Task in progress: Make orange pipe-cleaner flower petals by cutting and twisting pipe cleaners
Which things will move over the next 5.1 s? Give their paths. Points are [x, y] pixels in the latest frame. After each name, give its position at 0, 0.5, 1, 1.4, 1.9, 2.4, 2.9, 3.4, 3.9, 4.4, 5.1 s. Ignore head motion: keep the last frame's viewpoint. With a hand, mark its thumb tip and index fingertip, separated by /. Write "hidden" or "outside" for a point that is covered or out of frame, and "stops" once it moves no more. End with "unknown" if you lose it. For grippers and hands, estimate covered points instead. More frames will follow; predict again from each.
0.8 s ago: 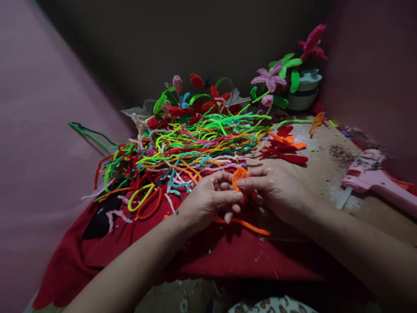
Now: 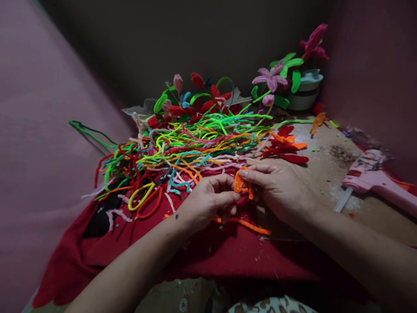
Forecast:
orange pipe-cleaner petal: [242, 182] [242, 180] [246, 178] [247, 179] [251, 172] [255, 169] [252, 172] [251, 171] [248, 175] [239, 172] [238, 172]
left hand: [243, 197]/[241, 194] [242, 198]/[246, 193] [239, 198]/[240, 199] [236, 197]/[236, 199] [234, 189]/[240, 187] [236, 188]/[236, 187] [243, 190]/[237, 196] [241, 183]/[237, 189] [243, 186]/[239, 190] [235, 180]/[232, 182] [239, 185]/[236, 186]
right hand: [241, 174]/[247, 185] [241, 170]/[245, 182] [233, 183]/[241, 189] [237, 185]/[236, 193] [240, 170]/[248, 179] [245, 164]/[252, 169] [239, 172]/[250, 179] [239, 172]/[248, 181] [236, 178]/[240, 186] [235, 184]/[238, 191] [236, 181]/[236, 183]

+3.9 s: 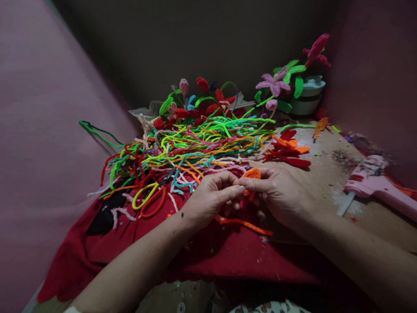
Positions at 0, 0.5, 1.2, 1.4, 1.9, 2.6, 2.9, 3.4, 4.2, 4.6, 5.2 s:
orange pipe-cleaner petal: [251, 177] [242, 173] [241, 174] [241, 175] [243, 175] [246, 176] [242, 178] [246, 185] [240, 181] [244, 185] [244, 185]
left hand: [246, 187]/[242, 191] [238, 182]/[235, 183] [242, 187]/[239, 187] [243, 186]/[238, 186] [242, 187]/[239, 185] [241, 186]/[240, 190] [236, 184]/[237, 188] [241, 188]/[240, 194] [242, 186]/[237, 200] [250, 195]/[240, 206] [245, 189]/[238, 201]
right hand: [239, 179]/[243, 188] [238, 186]/[241, 192] [239, 182]/[240, 185] [239, 185]/[241, 188] [241, 179]/[248, 196] [244, 177]/[249, 179] [245, 172]/[245, 175] [249, 166]/[253, 178] [243, 173]/[235, 179] [246, 167]/[250, 186] [244, 171]/[245, 184]

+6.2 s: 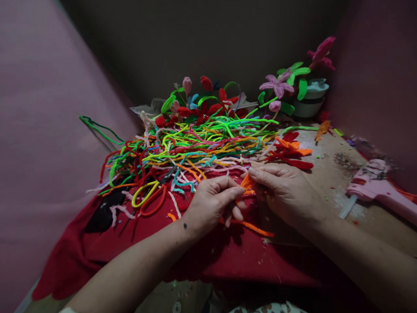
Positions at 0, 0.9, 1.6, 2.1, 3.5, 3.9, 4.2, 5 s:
orange pipe-cleaner petal: [248, 183] [245, 175] [248, 182] [251, 173] [251, 177] [254, 179] [253, 182] [243, 172]
left hand: [246, 188]/[242, 197] [241, 184]/[238, 196] [247, 191]/[239, 200] [246, 185]/[243, 191] [244, 185]/[238, 189] [240, 194]/[241, 199] [240, 200]/[238, 204] [247, 188]/[242, 192]
right hand: [250, 170]/[255, 188] [254, 162]/[247, 178] [246, 184]/[243, 196] [246, 176]/[243, 188] [243, 186]/[244, 193] [245, 188]/[246, 195] [247, 188]/[248, 196] [244, 178]/[238, 186]

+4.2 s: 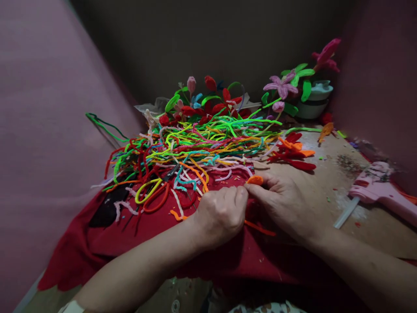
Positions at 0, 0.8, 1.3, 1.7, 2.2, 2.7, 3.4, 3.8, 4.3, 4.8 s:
orange pipe-cleaner petal: [255, 181] [246, 171] [242, 179] [242, 179] [239, 178] [239, 180] [250, 173] [257, 164] [257, 152] [305, 141]
left hand: [242, 199]/[240, 202] [250, 186]/[244, 191] [245, 182]/[245, 184] [245, 183]/[244, 186] [246, 180]/[244, 181] [245, 185]/[244, 187] [233, 154]/[233, 163] [257, 184]/[249, 191] [258, 169]/[246, 178] [301, 140]/[286, 151]
right hand: [250, 186]/[250, 194] [247, 177]/[241, 184] [245, 185]/[249, 202] [247, 185]/[242, 194] [243, 187]/[248, 198] [241, 193]/[245, 208] [245, 181]/[253, 193] [253, 170]/[246, 168] [271, 181]/[256, 168] [245, 206]/[241, 211]

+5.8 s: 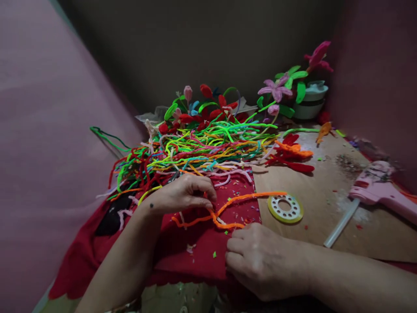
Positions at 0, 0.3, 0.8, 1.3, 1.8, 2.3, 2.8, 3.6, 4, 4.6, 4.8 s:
long orange pipe cleaner: [229, 226] [229, 225] [247, 185] [270, 172] [272, 179] [259, 184] [246, 187] [230, 192] [238, 191] [241, 195] [242, 198]
red-handled pliers: hidden hidden hidden hidden hidden hidden [147, 191] [156, 192] [171, 196] [205, 205] [208, 208]
left hand: [215, 206]/[217, 206] [214, 202]/[215, 211] [224, 193]/[232, 190] [233, 210]/[235, 219] [239, 203]/[243, 207] [237, 199]/[239, 202] [237, 201]/[239, 202] [157, 199]/[158, 198] unknown
right hand: [235, 270]/[238, 271] [236, 270]/[240, 275] [247, 187]/[231, 186] [266, 159]/[265, 164] [271, 155]/[262, 160] [269, 156]/[262, 156] [238, 190]/[239, 198] [243, 184]/[245, 193] [244, 182]/[245, 190] [244, 186]/[247, 197] [243, 188]/[247, 200]

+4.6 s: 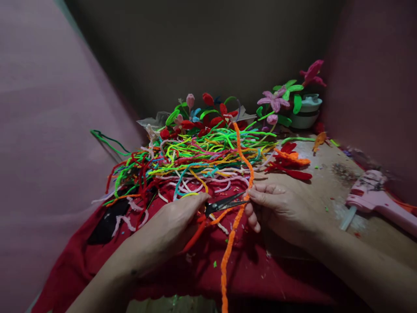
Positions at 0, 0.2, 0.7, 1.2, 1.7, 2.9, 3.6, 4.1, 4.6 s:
long orange pipe cleaner: [246, 202] [246, 204] [249, 211] [250, 216] [251, 216] [251, 193] [245, 201] [241, 196] [238, 196]
red-handled pliers: [208, 211] [211, 214] [212, 219] [215, 223] [215, 223] [218, 201] [210, 200] [206, 194] [200, 191]
left hand: [199, 219]/[213, 199] [202, 220]/[214, 205] [206, 226]/[215, 219] [202, 229]/[219, 215] [199, 230]/[216, 216] [234, 216]/[228, 203] [228, 215]/[223, 201] [224, 209]/[218, 195] [217, 204]/[213, 190]
right hand: [247, 193]/[250, 203] [246, 194]/[250, 207] [245, 200]/[252, 212] [244, 208]/[253, 221] [245, 205]/[253, 216] [256, 183]/[256, 181] [247, 196]/[247, 193] [249, 184]/[249, 195] [248, 189]/[250, 197]

